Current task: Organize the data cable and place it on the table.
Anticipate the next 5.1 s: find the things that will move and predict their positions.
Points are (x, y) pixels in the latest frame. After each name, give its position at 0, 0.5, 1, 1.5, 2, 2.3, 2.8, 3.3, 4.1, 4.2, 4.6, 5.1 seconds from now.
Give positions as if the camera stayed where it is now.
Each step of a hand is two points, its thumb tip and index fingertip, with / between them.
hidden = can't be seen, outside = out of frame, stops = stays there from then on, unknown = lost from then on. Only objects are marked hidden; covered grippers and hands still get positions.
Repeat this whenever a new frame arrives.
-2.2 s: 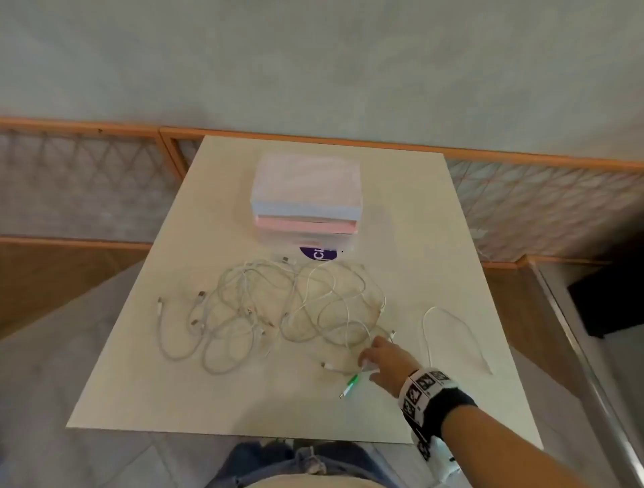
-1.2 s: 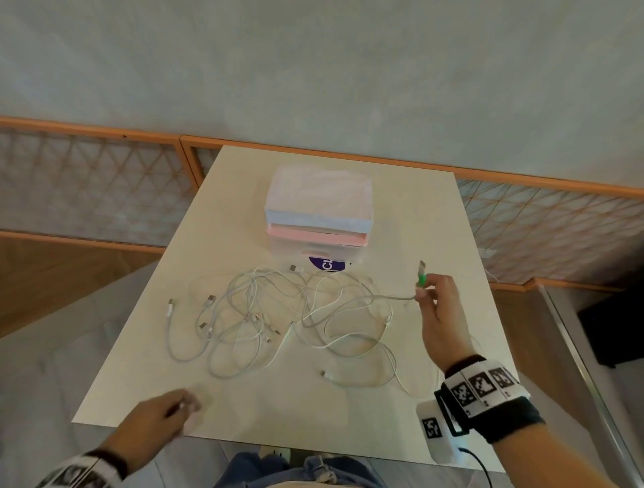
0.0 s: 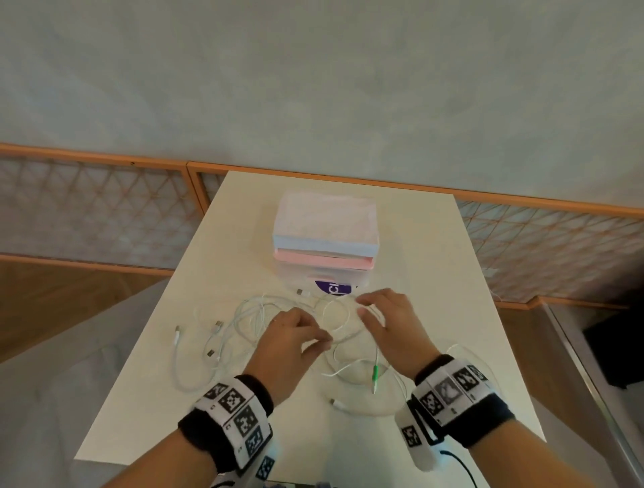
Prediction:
white cable with green tag: (342, 337) (304, 316) (309, 246) (331, 225) (314, 256) (312, 263) (306, 309) (300, 250) (298, 298) (308, 297) (339, 381) (305, 357)
left hand: (329, 343)/(331, 340) (319, 363)/(326, 364) (283, 313)/(283, 278) (247, 266)/(257, 273) (275, 258)/(277, 268) (262, 261)/(260, 271) (291, 298)/(281, 307) (251, 310)/(260, 322) (272, 329)/(287, 321) (278, 331)/(292, 311) (310, 357)/(319, 329) (204, 300)/(221, 321)
right hand: (356, 309)/(353, 302) (300, 317)/(295, 321) (349, 232)/(328, 249) (432, 197)/(409, 195) (349, 232)/(321, 198) (368, 266)/(340, 249) (310, 302)/(294, 272) (335, 220)/(329, 231) (295, 313)/(299, 278) (306, 301)/(303, 275) (319, 298)/(316, 314) (395, 325)/(400, 329)

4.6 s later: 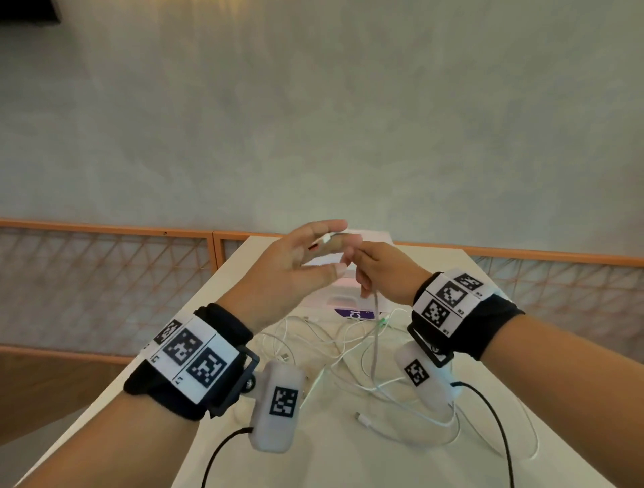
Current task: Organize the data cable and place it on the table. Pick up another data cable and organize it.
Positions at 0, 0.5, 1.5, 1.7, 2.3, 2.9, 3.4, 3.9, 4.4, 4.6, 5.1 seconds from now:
white cable with green tag: (376, 327) (332, 326) (349, 227) (352, 252) (365, 425) (346, 418) (351, 420) (328, 392) (337, 397) (333, 413) (316, 405)
white USB cable: (362, 336) (362, 336) (362, 336) (362, 336) (362, 336) (341, 342) (343, 330) (323, 329) (320, 310) (315, 291) (314, 271)
left hand: (343, 263)/(351, 230) (242, 195)/(254, 218) (275, 261)/(282, 281) (267, 260)/(276, 279) (251, 272)/(261, 301) (262, 278)/(273, 299) (261, 275)/(275, 292) (281, 250)/(308, 256) (242, 221)/(258, 245) (220, 217)/(231, 243) (203, 216)/(212, 253)
right hand: (346, 247)/(344, 268) (430, 321)/(437, 327) (437, 172)/(434, 172) (439, 201)/(438, 191) (456, 332)/(452, 336) (351, 322)/(352, 318) (354, 256)/(349, 265) (306, 295)/(307, 299) (349, 315)/(344, 326) (364, 287)/(359, 295) (413, 241)/(402, 249)

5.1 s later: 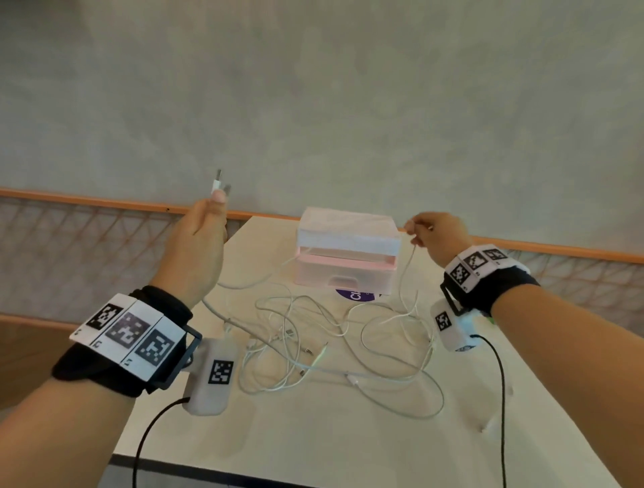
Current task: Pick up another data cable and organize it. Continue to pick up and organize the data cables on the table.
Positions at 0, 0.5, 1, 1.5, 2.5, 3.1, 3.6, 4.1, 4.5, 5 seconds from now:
white cable with green tag: (322, 370) (373, 410) (378, 409) (388, 407) (378, 417) (372, 416) (377, 420) (385, 422) (391, 413) (395, 417)
white USB cable: (322, 247) (376, 283) (358, 235) (385, 240) (399, 416) (399, 410) (403, 452) (405, 473) (396, 459) (420, 452)
thin white USB cable: (307, 312) (307, 312) (307, 312) (307, 312) (307, 312) (364, 245) (369, 200) (378, 197) (333, 240) (344, 173)
left hand: (218, 185)/(225, 223) (361, 244)/(342, 238) (289, 179)/(296, 202) (276, 193)/(282, 218) (282, 232)/(286, 259) (293, 246)/(291, 269) (331, 298)/(327, 291) (308, 267)/(292, 285) (314, 250)/(309, 261) (306, 280)/(294, 297)
right hand: (418, 224)/(407, 231) (351, 263)/(348, 271) (402, 296)/(398, 309) (452, 178)/(437, 178) (456, 315)/(449, 317) (420, 241)/(411, 251) (424, 160)/(418, 179) (447, 215)/(433, 226) (342, 243)/(335, 211) (380, 123)/(379, 153)

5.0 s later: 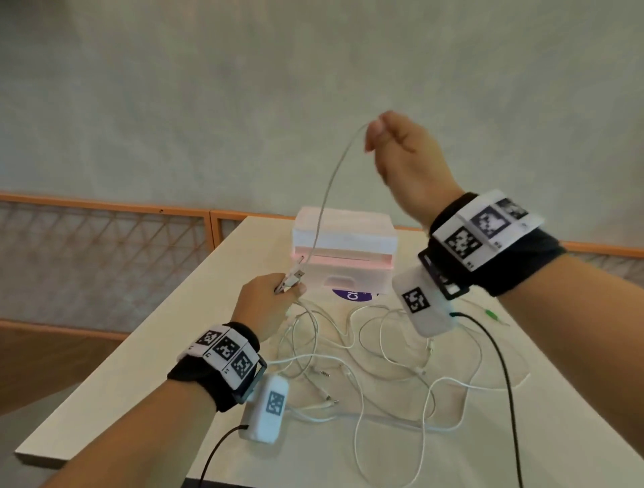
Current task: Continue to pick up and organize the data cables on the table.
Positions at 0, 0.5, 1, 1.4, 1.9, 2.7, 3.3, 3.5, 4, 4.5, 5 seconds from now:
white cable with green tag: (392, 422) (392, 422) (385, 420) (388, 420) (322, 398) (322, 391) (367, 410) (372, 416) (383, 418) (378, 423) (293, 313)
white USB cable: (418, 463) (422, 437) (359, 416) (361, 424) (306, 348) (302, 356) (379, 474) (380, 478) (380, 476) (380, 481) (294, 315)
thin white USB cable: (337, 171) (361, 234) (316, 279) (383, 230) (322, 323) (317, 336) (318, 292) (367, 276) (373, 240) (353, 319) (294, 312)
left hand: (300, 282)/(288, 300) (290, 276)/(288, 285) (298, 270)/(298, 275) (280, 257)/(287, 288) (315, 247)/(322, 265) (302, 243)/(323, 261) (245, 216)/(261, 234) (244, 222)/(258, 241) (240, 226)/(256, 245) (246, 217)/(262, 236) (240, 208)/(258, 227)
right hand: (372, 118)/(371, 149) (413, 245)/(397, 197) (321, 262)/(317, 275) (374, 218)/(365, 231) (312, 267)/(308, 274) (296, 293)/(292, 316) (399, 286)/(398, 301) (444, 268)/(436, 281) (467, 205)/(465, 205) (448, 332)/(443, 318) (309, 322)/(304, 335)

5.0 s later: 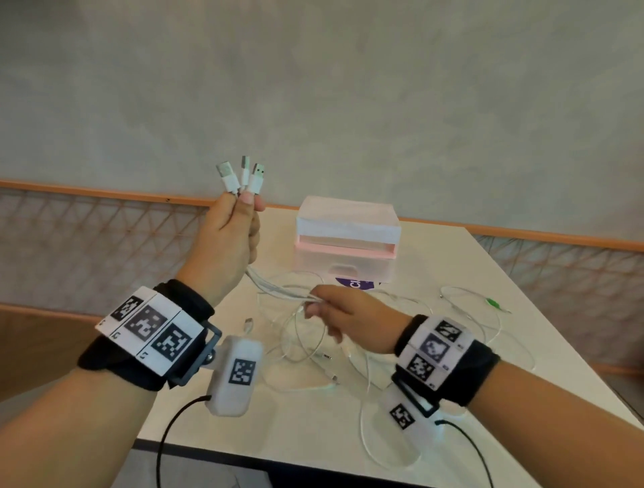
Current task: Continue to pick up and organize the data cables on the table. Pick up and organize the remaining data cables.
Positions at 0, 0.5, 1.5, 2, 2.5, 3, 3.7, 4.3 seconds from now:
white cable with green tag: (297, 295) (383, 274) (389, 344) (365, 391) (344, 390) (359, 388) (367, 379) (374, 387)
white USB cable: (297, 297) (383, 276) (389, 347) (365, 383) (344, 381) (349, 379) (357, 371) (364, 381)
thin white USB cable: (297, 292) (383, 269) (390, 340) (365, 369) (344, 366) (349, 365) (361, 358) (369, 367)
thick grey-white USB cable: (297, 337) (297, 337) (297, 337) (297, 337) (289, 301) (294, 233) (327, 292) (341, 316)
left hand: (246, 192)/(264, 210) (272, 181)/(287, 202) (274, 249)/(285, 269) (275, 294)/(283, 314) (245, 292)/(256, 307) (269, 289)/(263, 305) (295, 267)/(281, 269) (329, 283)/(315, 291)
right hand: (312, 304)/(307, 316) (446, 284)/(443, 292) (480, 324)/(482, 342) (417, 307)/(419, 308) (326, 314)/(318, 316) (338, 219)/(334, 238) (360, 310)/(354, 323) (357, 331)/(342, 343)

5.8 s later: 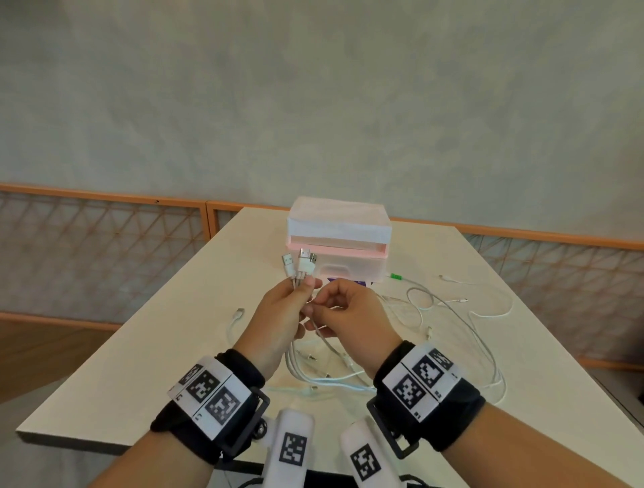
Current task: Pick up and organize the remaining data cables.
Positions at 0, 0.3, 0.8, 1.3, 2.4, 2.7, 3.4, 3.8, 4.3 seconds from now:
white cable with green tag: (357, 386) (359, 377) (358, 381) (384, 400) (394, 385) (411, 397) (412, 401) (418, 405) (428, 406)
white USB cable: (342, 379) (344, 371) (339, 369) (353, 381) (373, 379) (385, 384) (376, 387) (381, 388) (389, 390)
thin white USB cable: (347, 375) (339, 367) (324, 351) (328, 356) (358, 350) (365, 351) (356, 353) (350, 355) (357, 358)
thick grey-white USB cable: (322, 337) (314, 322) (314, 301) (368, 291) (361, 307) (359, 283) (360, 210) (398, 236) (400, 263)
left hand: (307, 272)/(324, 284) (292, 265)/(311, 282) (238, 248)/(250, 267) (240, 257)/(252, 276) (358, 301)/(346, 291) (312, 269)/(312, 275) (305, 275)/(306, 283) (298, 273)/(305, 278) (297, 279)/(300, 286)
right hand: (306, 307)/(316, 303) (304, 315)/(315, 316) (343, 283)/(337, 285) (410, 246)/(406, 243) (366, 304)/(373, 294) (396, 303)/(383, 313) (411, 169)/(389, 170) (486, 194)/(468, 186) (472, 243)/(460, 239)

